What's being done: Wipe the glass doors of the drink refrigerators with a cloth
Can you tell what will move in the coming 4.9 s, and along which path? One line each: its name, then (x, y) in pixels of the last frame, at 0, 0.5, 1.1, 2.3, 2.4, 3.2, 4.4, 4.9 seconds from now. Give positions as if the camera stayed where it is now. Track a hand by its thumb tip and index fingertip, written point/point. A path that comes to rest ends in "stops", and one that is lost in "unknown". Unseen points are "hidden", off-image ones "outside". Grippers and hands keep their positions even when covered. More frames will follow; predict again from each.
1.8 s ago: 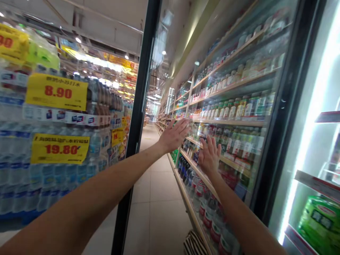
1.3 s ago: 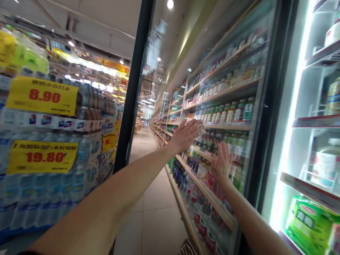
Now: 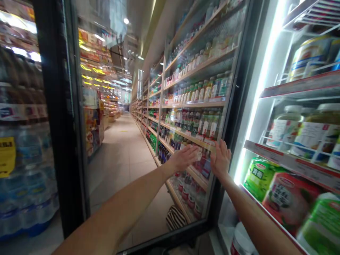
small pale wiping cloth: (195, 154) (198, 169) (200, 165) (141, 164) (137, 156) (133, 134) (146, 111) (146, 117)
left hand: (193, 161)/(200, 156) (195, 177)/(200, 174) (193, 176)/(198, 171) (126, 176)/(140, 172) (125, 173)/(138, 167) (123, 147)/(135, 139) (142, 125)/(150, 115) (139, 125)/(149, 117)
right hand: (213, 152)/(215, 141) (214, 168)/(215, 156) (214, 173)/(216, 161) (173, 175)/(172, 161) (170, 175)/(170, 161) (163, 171)/(161, 156) (166, 153)/(166, 139) (167, 153)/(166, 139)

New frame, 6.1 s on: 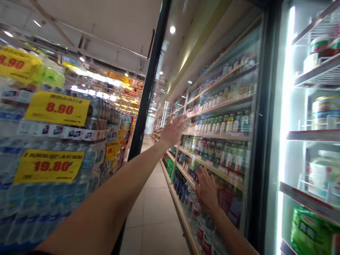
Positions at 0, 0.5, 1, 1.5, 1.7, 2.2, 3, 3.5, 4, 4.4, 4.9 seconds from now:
small pale wiping cloth: (184, 123) (182, 130) (178, 136) (210, 135) (188, 129) (201, 131) (206, 142) (214, 145) (244, 158) (243, 168) (228, 171)
left hand: (182, 132)/(187, 125) (180, 138)/(186, 130) (172, 151)/(174, 136) (166, 150)/(165, 136) (165, 150)/(165, 136) (165, 150)/(165, 136) (165, 149)/(165, 136) (178, 152)/(180, 138) (195, 170)/(198, 158) (195, 170)/(198, 158) (193, 178)/(196, 166)
right hand: (198, 183)/(196, 171) (197, 177)/(197, 164) (175, 144)/(177, 132) (206, 137)/(209, 127) (184, 135)/(187, 122) (197, 136)/(200, 125) (204, 151)/(202, 140) (212, 155)/(209, 143) (239, 163)/(241, 151) (238, 172)/(240, 160) (224, 181)/(222, 169)

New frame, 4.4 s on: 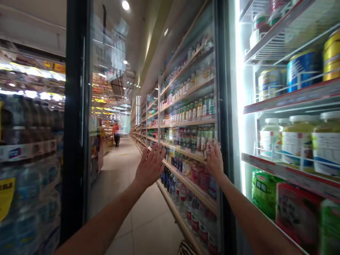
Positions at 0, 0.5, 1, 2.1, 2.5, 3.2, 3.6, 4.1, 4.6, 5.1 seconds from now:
small pale wiping cloth: (211, 149) (199, 156) (187, 165) (189, 184) (195, 192) (149, 217) (152, 209) (114, 220) (101, 210) (118, 195)
left hand: (164, 163)/(166, 150) (163, 172)/(165, 159) (160, 184)/(163, 169) (156, 201)/(161, 185) (153, 210)/(159, 193) (119, 234)/(131, 213) (107, 237)/(117, 212) (75, 249)/(87, 220) (70, 234)/(78, 207) (91, 215)/(97, 191)
right hand: (208, 154)/(208, 142) (197, 166)/(193, 155) (187, 178)/(181, 167) (187, 197)/(181, 186) (189, 205)/(189, 192) (147, 235)/(140, 224) (150, 226)/(142, 215) (113, 241)/(103, 234) (99, 230)/(88, 223) (121, 207)/(109, 203)

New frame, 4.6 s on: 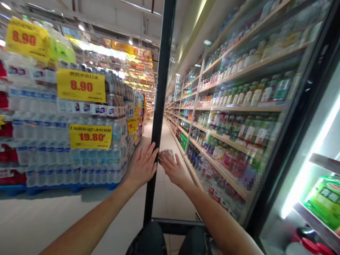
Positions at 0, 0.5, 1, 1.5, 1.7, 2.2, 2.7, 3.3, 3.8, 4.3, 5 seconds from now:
small pale wiping cloth: (166, 157) (176, 151) (189, 143) (194, 139) (186, 115) (173, 99) (168, 104) (168, 111) (176, 89) (187, 80) (203, 90)
left hand: (155, 162)/(158, 149) (166, 156)/(169, 144) (170, 147)/(175, 134) (171, 145)/(176, 131) (171, 138)/(176, 124) (163, 120)/(165, 104) (155, 114)/(156, 95) (157, 109)/(157, 92) (166, 101)/(169, 85) (174, 102)/(178, 85) (191, 110)/(193, 95)
right hand: (165, 167)/(159, 161) (178, 160)/(171, 154) (189, 152)/(182, 146) (192, 150)/(185, 142) (185, 125)/(178, 117) (173, 113)/(166, 104) (169, 118)/(162, 111) (170, 125)/(162, 118) (176, 103)/(170, 93) (182, 93)/(177, 82) (200, 101)/(196, 90)

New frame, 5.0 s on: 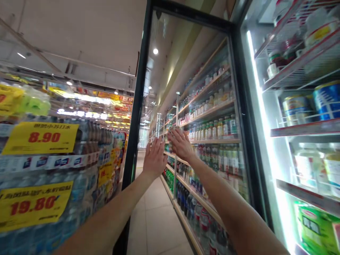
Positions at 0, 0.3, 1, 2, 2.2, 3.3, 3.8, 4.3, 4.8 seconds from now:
small pale wiping cloth: (174, 135) (199, 137) (197, 151) (194, 154) (216, 151) (206, 153) (203, 161) (206, 167) (199, 172)
left hand: (165, 155)/(166, 142) (168, 158)/(167, 146) (169, 158)/(167, 146) (171, 160)/(168, 146) (172, 160)/(167, 146) (171, 167)/(168, 152) unknown
right hand: (174, 144)/(169, 136) (195, 143)/(194, 132) (197, 161)/(191, 151) (195, 165)/(188, 155) (211, 159)/(206, 148) (201, 163)/(200, 150) (199, 171)/(197, 158) (201, 176)/(199, 164) (196, 181)/(193, 169)

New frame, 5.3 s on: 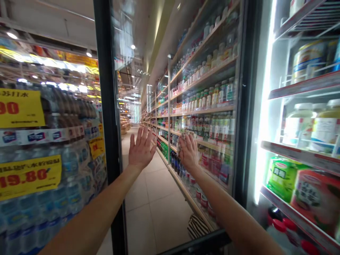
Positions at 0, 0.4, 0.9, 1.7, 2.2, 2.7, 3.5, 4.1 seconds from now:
small pale wiping cloth: (186, 140) (199, 140) (200, 133) (179, 137) (182, 139) (185, 140) (212, 136) (190, 143)
right hand: (182, 149)/(179, 138) (194, 147)/(193, 135) (194, 141)/(194, 129) (178, 147)/(172, 138) (179, 150)/(175, 140) (185, 149)/(180, 140) (204, 140)/(207, 129) (189, 151)/(185, 141)

